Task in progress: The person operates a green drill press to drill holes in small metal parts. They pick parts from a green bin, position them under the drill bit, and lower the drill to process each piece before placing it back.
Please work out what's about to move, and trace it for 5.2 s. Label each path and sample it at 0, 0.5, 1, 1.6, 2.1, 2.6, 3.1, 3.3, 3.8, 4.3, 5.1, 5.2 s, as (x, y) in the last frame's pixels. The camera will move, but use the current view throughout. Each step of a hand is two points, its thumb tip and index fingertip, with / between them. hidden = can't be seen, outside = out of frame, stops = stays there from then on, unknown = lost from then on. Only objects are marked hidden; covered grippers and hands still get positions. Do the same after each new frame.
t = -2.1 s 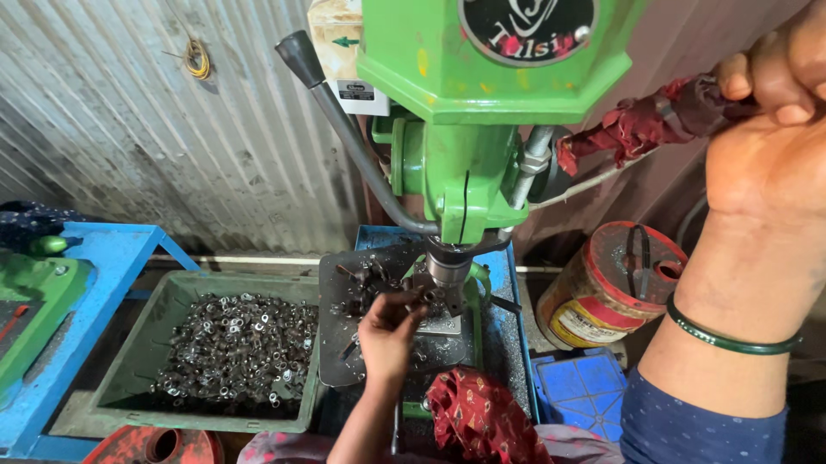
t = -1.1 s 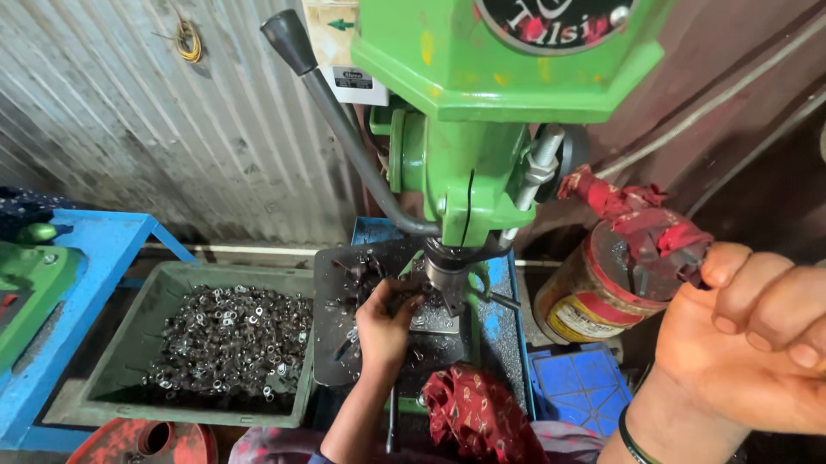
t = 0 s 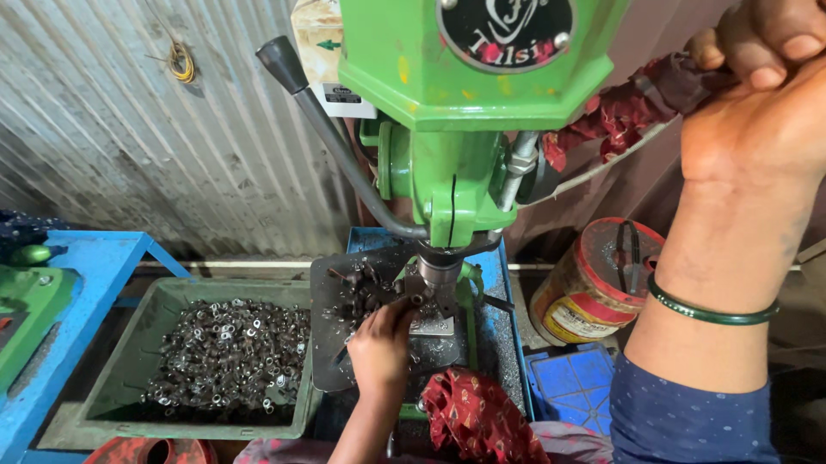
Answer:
drill feed lever wrapped in red cloth: (635, 108) (633, 188) (620, 221) (638, 129) (638, 129) (636, 132) (637, 132) (636, 133) (622, 225) (627, 213) (634, 87) (631, 83)
small metal part with ring end: (413, 302) (416, 293) (412, 289) (286, 274) hidden hidden hidden hidden hidden hidden hidden hidden
small metal part with ring end: hidden hidden hidden hidden (367, 268) (403, 300) (414, 301) (415, 297) (414, 292) (383, 299) (418, 296) (422, 298)
left hand: (411, 312)/(406, 303) (422, 324)/(407, 282) (401, 308)/(397, 276) (313, 295)/(290, 278) (362, 273)/(374, 260) (403, 313)/(390, 298) (408, 312)/(400, 295) (411, 311)/(404, 293) (416, 304)/(408, 284) (383, 297)/(360, 275) (420, 309)/(409, 295) (426, 309)/(415, 293)
right hand: outside/(792, 66) outside/(769, 269) (815, 347)/(751, 341) outside/(774, 132) outside/(782, 136) (818, 89)/(778, 138) (822, 95)/(790, 141) (822, 101)/(790, 145) (773, 329)/(745, 334) (784, 293)/(749, 309) outside/(769, 26) outside/(772, 29)

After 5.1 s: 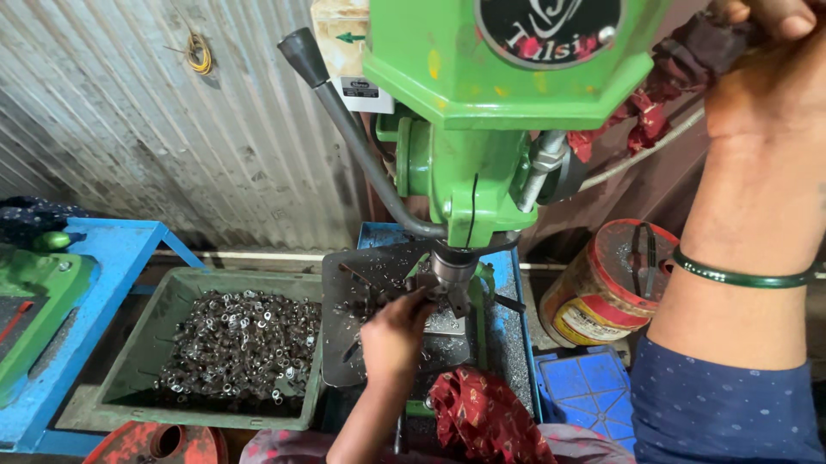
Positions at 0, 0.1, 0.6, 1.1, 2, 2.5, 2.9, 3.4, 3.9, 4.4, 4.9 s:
drill feed lever wrapped in red cloth: (661, 85) (658, 81) (644, 229) (642, 224) (656, 163) (667, 117) (665, 118) (666, 122) (666, 123) (645, 223) (644, 207)
small metal part with ring end: hidden hidden hidden hidden (401, 311) (414, 297) (424, 298) (430, 295) (429, 292) (419, 294) (420, 286)
left hand: (431, 306)/(421, 292) (437, 307)/(426, 291) (426, 303)/(421, 284) (427, 301)/(420, 282) (408, 321)/(405, 300) (417, 311)/(407, 295) (434, 308)/(417, 291) (434, 308)/(427, 287) (433, 304)/(422, 285) (426, 302)/(409, 283) (415, 285)/(410, 294)
right hand: outside/(810, 23) outside/(813, 26) outside/(790, 369) outside/(777, 347) unknown

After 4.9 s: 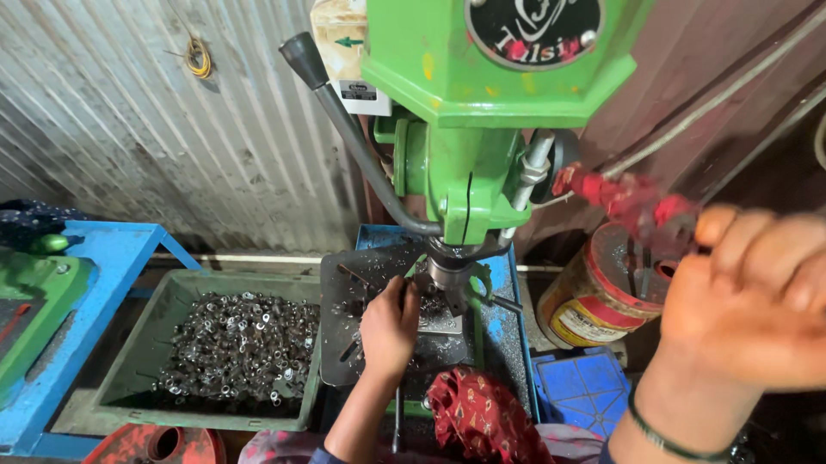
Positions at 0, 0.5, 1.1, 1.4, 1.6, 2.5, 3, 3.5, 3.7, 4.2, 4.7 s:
drill feed lever wrapped in red cloth: (635, 206) (649, 107) (651, 156) (633, 228) (633, 229) (651, 120) (652, 122) (649, 122) (648, 122) (652, 122) (650, 131)
small metal part with ring end: hidden hidden hidden hidden hidden hidden (361, 286) (417, 299) (423, 295) (425, 300) (432, 297)
left hand: (413, 285)/(408, 294) (415, 307)/(409, 296) (414, 315)/(417, 278) (421, 327)/(412, 275) (421, 329)/(411, 275) (387, 284)/(392, 265) (383, 288)/(373, 276) (422, 294)/(419, 301) (424, 297)/(418, 308) (425, 310)/(412, 318) (424, 315)/(419, 308)
right hand: outside/(781, 297) outside/(817, 72) outside/(794, 189) (820, 352)/(762, 350) outside/(761, 353) outside/(794, 100) outside/(791, 106) outside/(799, 104) outside/(802, 107) outside/(806, 112) outside/(791, 125)

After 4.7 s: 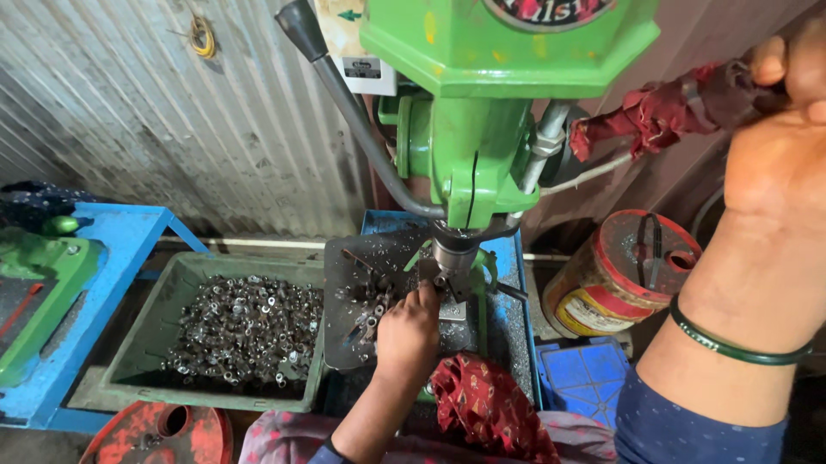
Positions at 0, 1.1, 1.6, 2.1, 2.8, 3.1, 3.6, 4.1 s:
drill feed lever wrapped in red cloth: (669, 111) (647, 190) (659, 71) (659, 72) (652, 216) (646, 203) (672, 119) (668, 131)
small metal part with ring end: (436, 284) (429, 274) (414, 284) (430, 281) (437, 280) (429, 275) (273, 260) hidden
left hand: (428, 302)/(423, 294) (424, 276)/(419, 278) (410, 289)/(407, 279) (430, 295)/(421, 283) (451, 307)/(415, 266) (428, 295)/(421, 262) (323, 281)/(295, 260) (341, 308)/(335, 288)
right hand: outside/(824, 104) outside/(797, 282) outside outside outside/(794, 343) outside/(792, 322) outside/(813, 124) outside/(804, 131)

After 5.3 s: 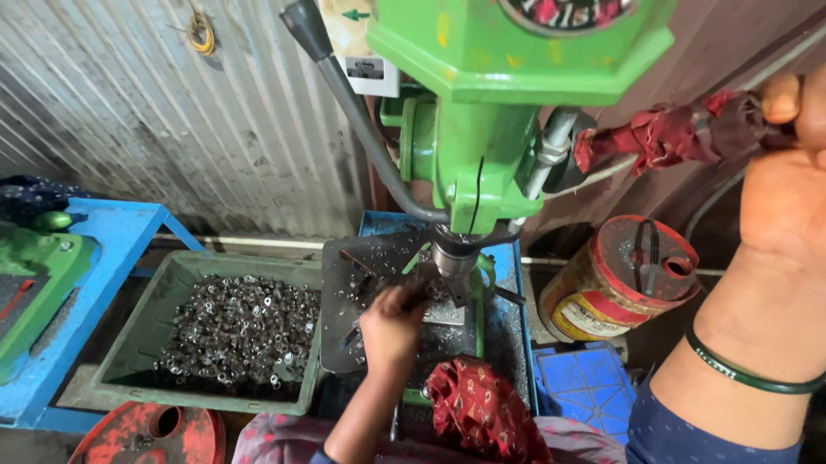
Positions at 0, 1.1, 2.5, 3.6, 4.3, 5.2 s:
drill feed lever wrapped in red cloth: (675, 134) (671, 155) (674, 155) (662, 185) (667, 171) (678, 110)
small metal part with ring end: (419, 295) (431, 285) (426, 276) (430, 279) (426, 274) hidden
left hand: (426, 302)/(418, 284) (435, 295)/(425, 279) (421, 279)/(416, 280) (434, 309)/(415, 263) (420, 285)/(422, 267) (358, 294)/(343, 279)
right hand: outside/(818, 150) outside/(821, 233) outside/(823, 197) outside/(798, 286) outside/(820, 245) outside/(821, 101)

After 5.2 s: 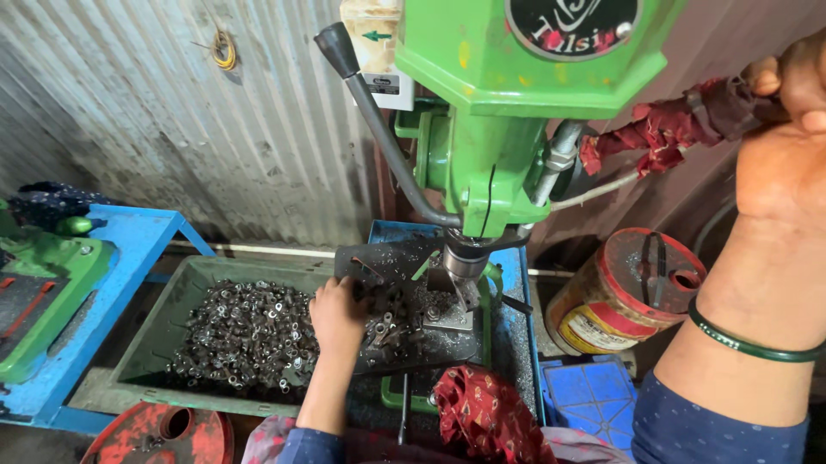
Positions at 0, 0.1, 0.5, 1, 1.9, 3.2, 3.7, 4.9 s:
drill feed lever wrapped in red cloth: (678, 125) (678, 125) (677, 130) (674, 127) (677, 168) (654, 215) (666, 98) (653, 220)
small metal part with ring end: (360, 291) (361, 295) (407, 291) (431, 290) (437, 294) (435, 289) (416, 291) (437, 283)
left hand: (368, 300)/(353, 285) (368, 298)/(356, 285) (423, 297)/(416, 287) (436, 300)/(427, 285) (447, 301)/(432, 292) (438, 294)/(428, 287) (419, 290)/(417, 289) (428, 308)/(429, 272)
right hand: outside/(812, 117) outside/(811, 116) outside/(812, 120) outside/(815, 128) outside/(822, 226) outside/(793, 318) outside outside/(782, 341)

